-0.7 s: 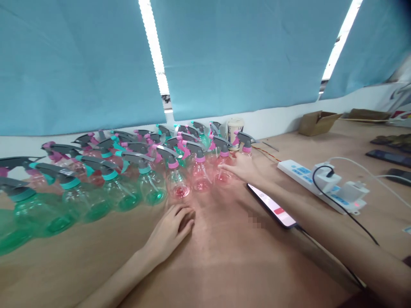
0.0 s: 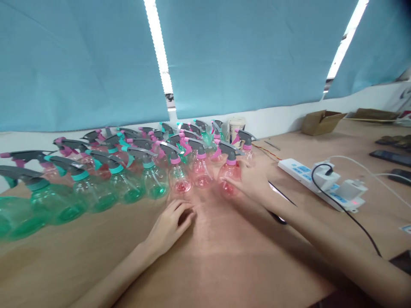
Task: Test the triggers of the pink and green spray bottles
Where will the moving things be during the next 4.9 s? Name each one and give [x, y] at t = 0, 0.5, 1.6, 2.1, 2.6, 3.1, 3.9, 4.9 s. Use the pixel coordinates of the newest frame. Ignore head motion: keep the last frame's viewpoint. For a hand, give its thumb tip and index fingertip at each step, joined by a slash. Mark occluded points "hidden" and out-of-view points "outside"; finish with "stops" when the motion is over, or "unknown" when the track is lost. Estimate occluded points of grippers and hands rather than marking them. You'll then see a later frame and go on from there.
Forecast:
pink spray bottle with grey head: [230, 174] [201, 211] [168, 225] [170, 223] stops
left hand: [192, 214]/[195, 210] [208, 237]/[194, 196] [173, 256]/[173, 226] [173, 253]/[174, 228] stops
right hand: [224, 177]/[234, 164] [192, 229]/[204, 202] [168, 209]/[158, 202] unknown

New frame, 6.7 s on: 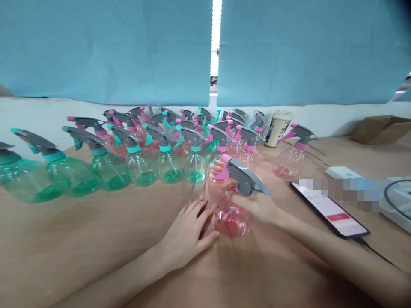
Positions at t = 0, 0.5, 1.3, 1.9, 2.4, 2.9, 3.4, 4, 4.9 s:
pink spray bottle with grey head: [236, 207] [235, 207] [235, 207] [236, 208] [237, 209] [236, 208] [235, 208] [247, 202] [252, 200]
right hand: [232, 195]/[219, 184] [231, 195]/[229, 194] [232, 196]/[226, 192] [231, 193]/[228, 193] [232, 194]/[228, 194] [232, 197]/[229, 192] [231, 196]/[219, 186] [243, 189]/[246, 187] [247, 189]/[248, 193]

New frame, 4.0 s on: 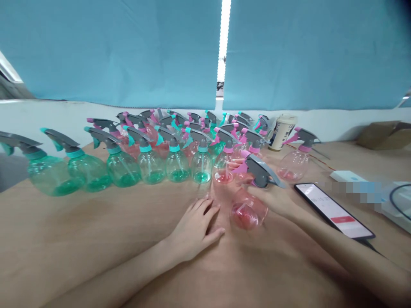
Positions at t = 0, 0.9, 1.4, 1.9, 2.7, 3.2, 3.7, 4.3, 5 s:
pink spray bottle with grey head: [252, 199] [257, 198] [257, 207] [254, 212] [255, 203] stops
right hand: [249, 186]/[252, 185] [253, 187]/[253, 191] [253, 195]/[248, 190] [250, 201]/[239, 190] [253, 189]/[248, 183] [251, 190]/[250, 191] stops

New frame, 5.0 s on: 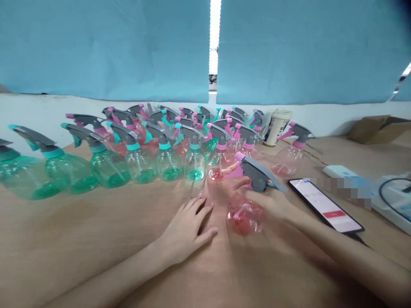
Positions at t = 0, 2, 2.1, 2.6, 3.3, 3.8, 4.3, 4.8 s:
pink spray bottle with grey head: [249, 204] [305, 184] [304, 177] [275, 157] [272, 152] stops
pink spray bottle with grey head: [291, 157] [291, 157] [291, 157] [291, 157] [291, 157] [306, 154] [328, 150] [278, 190]
left hand: [216, 231]/[215, 206] [247, 218]/[246, 206] [256, 217]/[255, 204] [275, 209]/[275, 196] [278, 206]/[278, 195] [284, 205]/[285, 195] [287, 200]/[286, 182] [274, 216]/[273, 177]
right hand: [243, 190]/[245, 190] [292, 183]/[288, 178] [289, 180]/[287, 175] [265, 155]/[272, 147] [294, 151]/[295, 154] unknown

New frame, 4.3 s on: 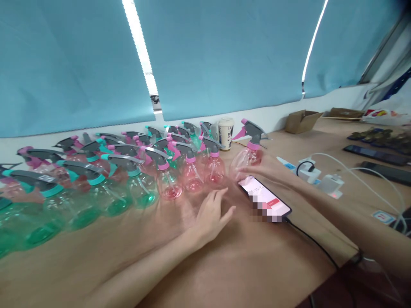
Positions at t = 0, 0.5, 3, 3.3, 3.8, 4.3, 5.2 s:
pink spray bottle with grey head: [249, 157] [217, 203] [176, 223] stops
left hand: [232, 207]/[229, 190] [220, 228]/[212, 191] [155, 258]/[159, 235] stops
right hand: [242, 168]/[240, 165] [211, 226]/[217, 197] [174, 207]/[179, 209] [177, 208]/[183, 207] [177, 208]/[186, 209] stops

